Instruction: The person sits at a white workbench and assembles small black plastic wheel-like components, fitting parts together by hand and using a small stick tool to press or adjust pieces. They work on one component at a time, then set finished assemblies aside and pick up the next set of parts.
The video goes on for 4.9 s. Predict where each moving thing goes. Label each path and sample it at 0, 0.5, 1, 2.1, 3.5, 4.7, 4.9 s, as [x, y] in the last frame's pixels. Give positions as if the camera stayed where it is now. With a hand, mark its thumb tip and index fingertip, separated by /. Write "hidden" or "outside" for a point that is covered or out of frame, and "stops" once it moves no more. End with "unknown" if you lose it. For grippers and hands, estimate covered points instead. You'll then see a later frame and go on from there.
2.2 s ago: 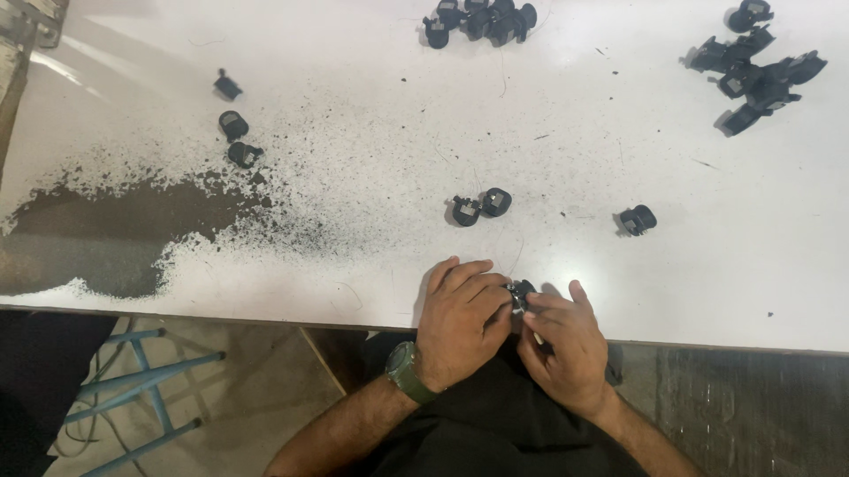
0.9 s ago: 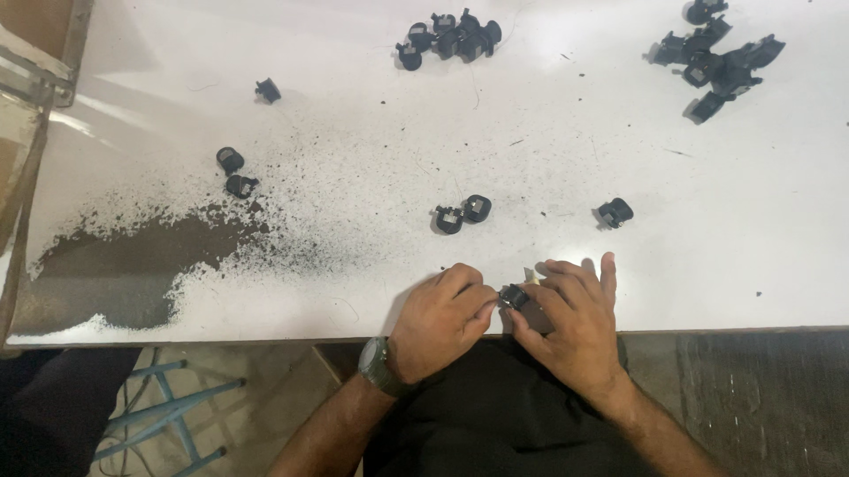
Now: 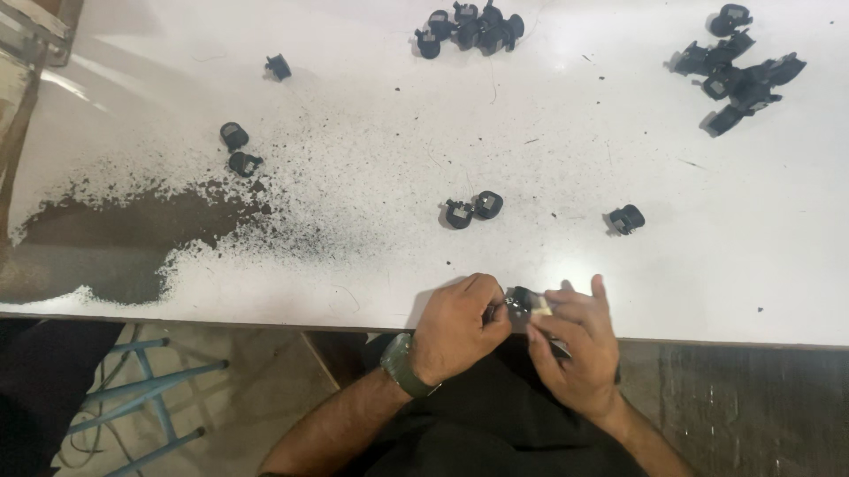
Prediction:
small blade tool with pale handle: [539, 305] [532, 320] [600, 273] [537, 280] [525, 330] [530, 277] [528, 282]
small black plastic bobbin: [519, 301] [524, 304] [609, 222] stops
small black plastic bobbin: [487, 205] [487, 205] [487, 205] [514, 297] stops
left hand: [503, 309]/[490, 306] [506, 315]/[497, 310] [434, 251]/[412, 216] [497, 315]/[498, 305] [495, 312]/[492, 306] [495, 301]/[493, 291] [487, 303]/[486, 296]
right hand: [524, 326]/[532, 315] [528, 330]/[533, 322] [602, 285]/[606, 278] [515, 318]/[527, 289] [519, 328]/[522, 320] [510, 317]/[522, 287] [510, 319]/[524, 294]

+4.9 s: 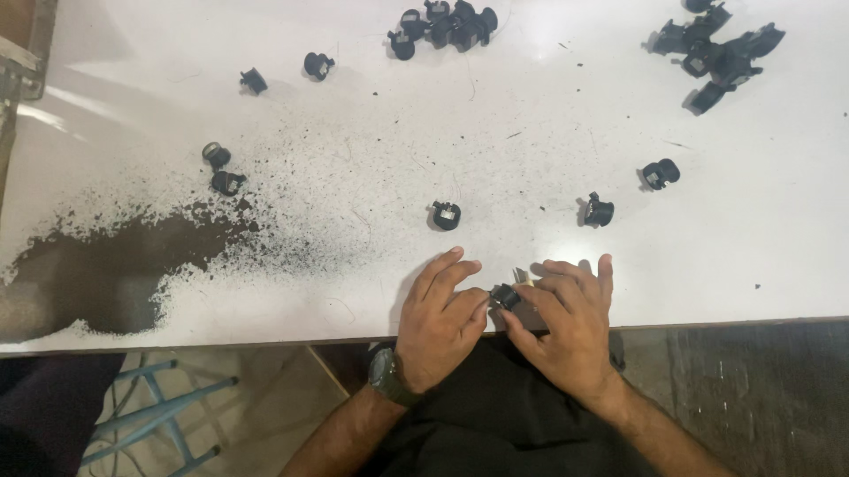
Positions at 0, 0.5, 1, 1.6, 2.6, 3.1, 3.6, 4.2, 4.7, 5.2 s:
small blade tool with pale handle: [523, 277] [519, 282] [522, 281] [515, 326] [554, 268] [552, 266] [511, 265] [511, 266] [526, 263] [517, 318]
small black plastic bobbin: [504, 297] [505, 304] [506, 301] [505, 303] [538, 258] [579, 174] stops
small black plastic bobbin: [446, 215] [446, 215] [446, 215] [446, 215] [446, 215] [464, 233] [488, 289] [500, 296] stops
left hand: [483, 302]/[481, 295] [491, 313]/[492, 305] [481, 310]/[482, 297] [485, 312]/[485, 299] [478, 293]/[465, 280] [480, 243]/[458, 223] [511, 298]/[482, 275] [501, 297]/[497, 282] [488, 320]/[478, 295] [486, 308]/[484, 296]
right hand: [508, 316]/[519, 289] [511, 323]/[515, 296] [513, 322]/[517, 293] [514, 332]/[523, 325] [550, 285]/[556, 273] [560, 290]/[548, 278] [507, 315]/[507, 277] [501, 308]/[508, 277] [509, 312]/[516, 278] [513, 319]/[517, 305]

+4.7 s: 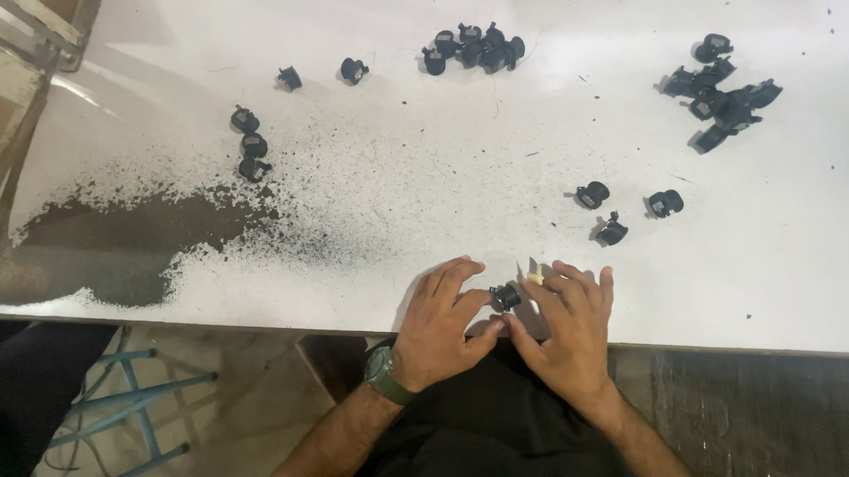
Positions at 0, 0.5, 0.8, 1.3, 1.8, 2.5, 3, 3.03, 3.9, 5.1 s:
small blade tool with pale handle: [535, 274] [522, 326] [517, 324] [519, 327] [510, 313] [507, 320] [530, 267] [528, 267] [515, 283] [521, 279]
left hand: [494, 326]/[486, 300] [493, 314]/[492, 301] [492, 313]/[490, 306] [490, 310]/[488, 302] [490, 311]/[491, 300] [479, 313]/[484, 304] [489, 313]/[481, 286] [488, 311]/[481, 289] [488, 299]/[483, 294] [483, 311]/[476, 305]
right hand: [513, 320]/[524, 287] [517, 328]/[523, 314] [514, 326]/[518, 313] [513, 328]/[517, 317] [513, 326]/[516, 317] [505, 325]/[501, 314] [513, 318]/[522, 283] [509, 317]/[520, 282] [500, 325]/[509, 295] [508, 327]/[516, 292]

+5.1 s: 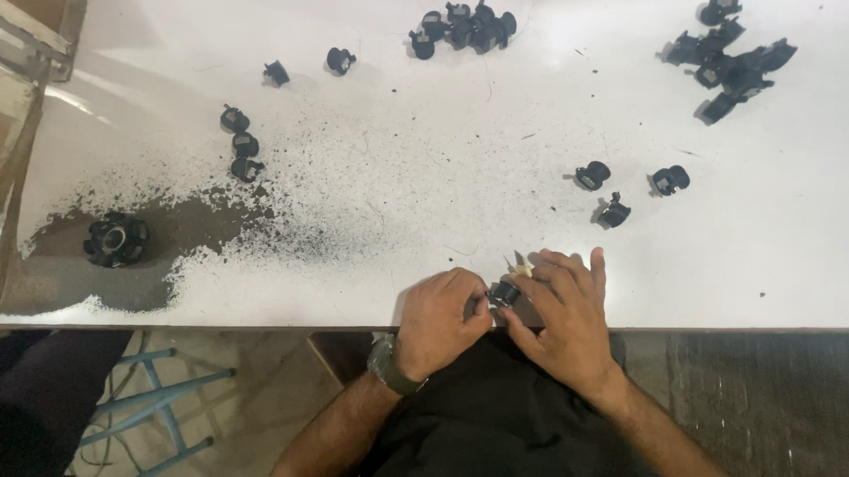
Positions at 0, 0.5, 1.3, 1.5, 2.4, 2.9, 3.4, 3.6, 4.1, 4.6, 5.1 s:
small blade tool with pale handle: [521, 266] [529, 324] [586, 268] [560, 276] [442, 309] [459, 193] [506, 188] [535, 166] [531, 164] [548, 157] [544, 207]
small black plastic bobbin: [504, 293] [511, 296] [576, 247] hidden hidden hidden hidden hidden hidden hidden hidden
left hand: [483, 301]/[476, 295] [494, 309]/[488, 304] [463, 296]/[457, 292] [438, 300]/[433, 297] [395, 171]/[376, 125] [403, 397]/[447, 344] [308, 131]/[246, 64] [359, 79]/[328, 21] [486, 68]/outside [470, 209]/[443, 147] [381, 348]/[394, 303]
right hand: [510, 315]/[516, 280] [521, 321]/[526, 311] [587, 277]/[591, 264] [566, 249]/[563, 226] [449, 318]/[436, 301] [465, 198]/[458, 187] [509, 193]/[508, 191] [537, 176]/[534, 170] [534, 170]/[531, 166] [543, 161]/[544, 161] [446, 305]/[452, 308]

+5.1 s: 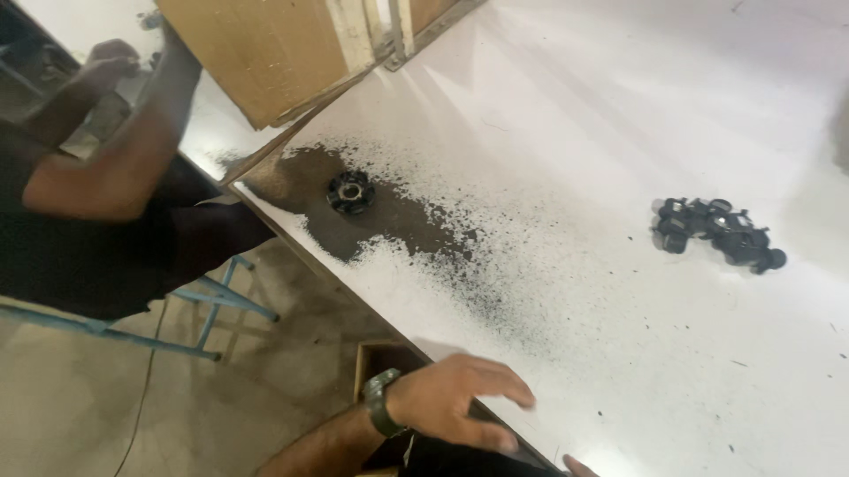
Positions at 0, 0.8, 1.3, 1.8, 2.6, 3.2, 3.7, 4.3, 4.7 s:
small blade tool with pale handle: [694, 428] outside outside outside outside outside outside outside outside
black wheel-like stator with metal hub: [350, 192] [350, 192] [538, 258] [577, 311] [579, 408] [609, 468] [609, 459] [601, 456] [598, 460]
left hand: [506, 445]/[528, 410] [511, 372]/[512, 347] [525, 204]/[519, 170] [584, 366]/[625, 273] [600, 465]/[654, 377] [642, 472]/[642, 446] [639, 476]/[655, 447] [635, 474]/[640, 448] [629, 466]/[636, 453]
right hand: [533, 434]/[532, 440] [602, 451]/[596, 451] [609, 456]/[597, 454] outside outside outside outside outside outside

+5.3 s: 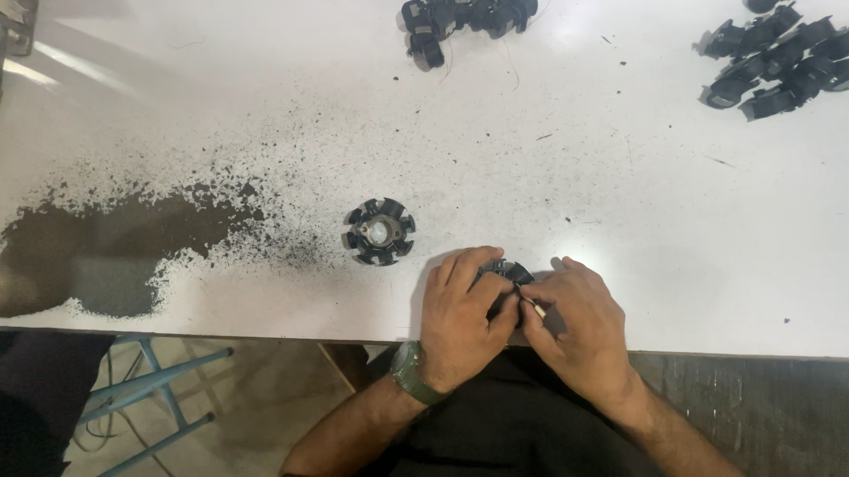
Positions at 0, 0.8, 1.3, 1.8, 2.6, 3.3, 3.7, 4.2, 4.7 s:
small blade tool with pale handle: [533, 305] [533, 308] [532, 304] [539, 295] [535, 294] [529, 308] [531, 311] [583, 275] [636, 240]
black wheel-like stator with metal hub: [505, 293] [506, 292] [506, 291] [503, 295] [500, 295] [503, 302] [504, 302] [507, 304] [623, 238]
left hand: [511, 299]/[505, 289] [504, 294]/[500, 284] [504, 293]/[501, 282] [498, 294]/[491, 265] [486, 299]/[487, 287] [490, 289]/[488, 275] [476, 296]/[478, 284] [487, 307]/[484, 296] [433, 252]/[355, 175]
right hand: [525, 304]/[529, 289] [526, 308]/[529, 294] [525, 306]/[523, 291] [530, 292]/[538, 281] [524, 293]/[530, 281] [517, 310]/[521, 298] [517, 309]/[523, 297] [518, 304]/[520, 297] [634, 249]/[648, 242]

